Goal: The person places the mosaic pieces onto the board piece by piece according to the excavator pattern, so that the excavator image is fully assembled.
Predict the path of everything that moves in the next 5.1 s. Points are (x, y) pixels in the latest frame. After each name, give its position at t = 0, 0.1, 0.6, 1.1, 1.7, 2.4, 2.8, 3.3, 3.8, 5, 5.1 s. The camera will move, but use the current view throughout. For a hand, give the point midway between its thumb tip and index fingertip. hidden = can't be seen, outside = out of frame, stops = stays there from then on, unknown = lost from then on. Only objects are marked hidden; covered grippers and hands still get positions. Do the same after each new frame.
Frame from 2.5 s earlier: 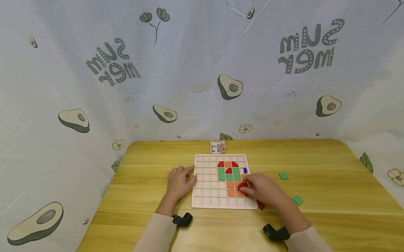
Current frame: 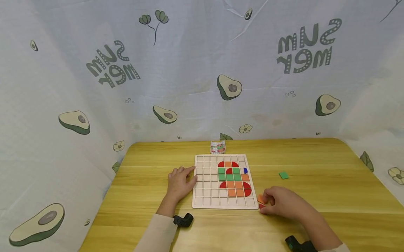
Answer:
red quarter-circle tile: (261, 206) (263, 207) (265, 200) (265, 200) (234, 195) (223, 191) stops
right hand: (271, 210) (272, 211) (273, 205) (273, 205) (244, 201) (232, 195) (232, 195) (233, 197) (237, 194) (267, 194) (267, 194)

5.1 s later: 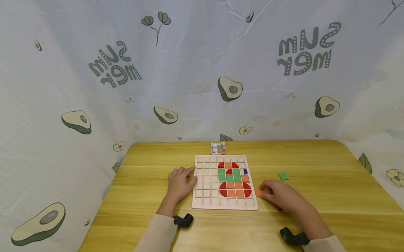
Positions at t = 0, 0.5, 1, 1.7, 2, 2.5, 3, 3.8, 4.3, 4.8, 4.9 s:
orange square tile: (258, 193) (245, 180) (223, 173) (214, 171) stops
green square tile: (283, 176) (283, 176) (283, 176) (283, 176) (283, 176) (283, 176) (283, 176) (283, 176) (281, 176) (273, 175) (267, 175)
right hand: (267, 195) (253, 185) (231, 176) (222, 173) (222, 173) (232, 176) (253, 180) (292, 177) (292, 179) (283, 178) (278, 177)

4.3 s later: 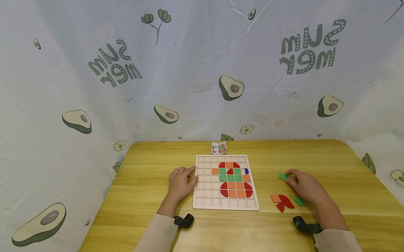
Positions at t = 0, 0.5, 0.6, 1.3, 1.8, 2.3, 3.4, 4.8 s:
green square tile: (283, 176) (274, 175) (269, 175) (234, 174) (214, 175) (208, 170) stops
right hand: (294, 180) (284, 178) (279, 178) (244, 177) (223, 177) (217, 172) (245, 178) (290, 201)

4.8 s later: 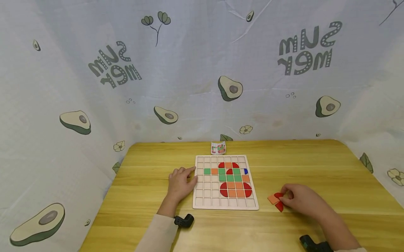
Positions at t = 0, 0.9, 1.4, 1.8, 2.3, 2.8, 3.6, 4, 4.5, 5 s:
red quarter-circle tile: (278, 195) (261, 185) (227, 178) (207, 176) (200, 171) stops
right hand: (289, 200) (270, 189) (237, 181) (216, 178) (209, 173) (208, 174) (226, 173) (254, 178) (278, 184) (298, 191)

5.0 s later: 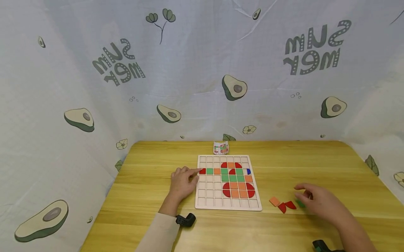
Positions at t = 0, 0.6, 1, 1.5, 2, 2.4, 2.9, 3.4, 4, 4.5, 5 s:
green square tile: (300, 203) (302, 203) (298, 201) (255, 188) (217, 184) (204, 180) stops
orange square tile: (275, 201) (275, 201) (275, 201) (275, 201) (275, 201) (275, 201) (275, 201) (275, 201) (275, 201) (272, 199) (267, 195)
right hand: (302, 193) (309, 205) (305, 203) (265, 193) (226, 187) (213, 182) (210, 179) (234, 182) (282, 197) (280, 203) (278, 199)

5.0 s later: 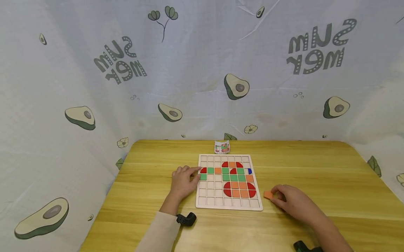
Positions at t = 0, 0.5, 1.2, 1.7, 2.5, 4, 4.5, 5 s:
orange square tile: (268, 195) (250, 188) (212, 187) (203, 184) stops
red quarter-circle tile: (283, 207) (283, 207) (283, 207) (283, 207) (283, 207) (282, 207) (274, 201) (269, 199)
right hand: (279, 199) (260, 193) (222, 190) (213, 187) (220, 189) (290, 210) (281, 206) (280, 205)

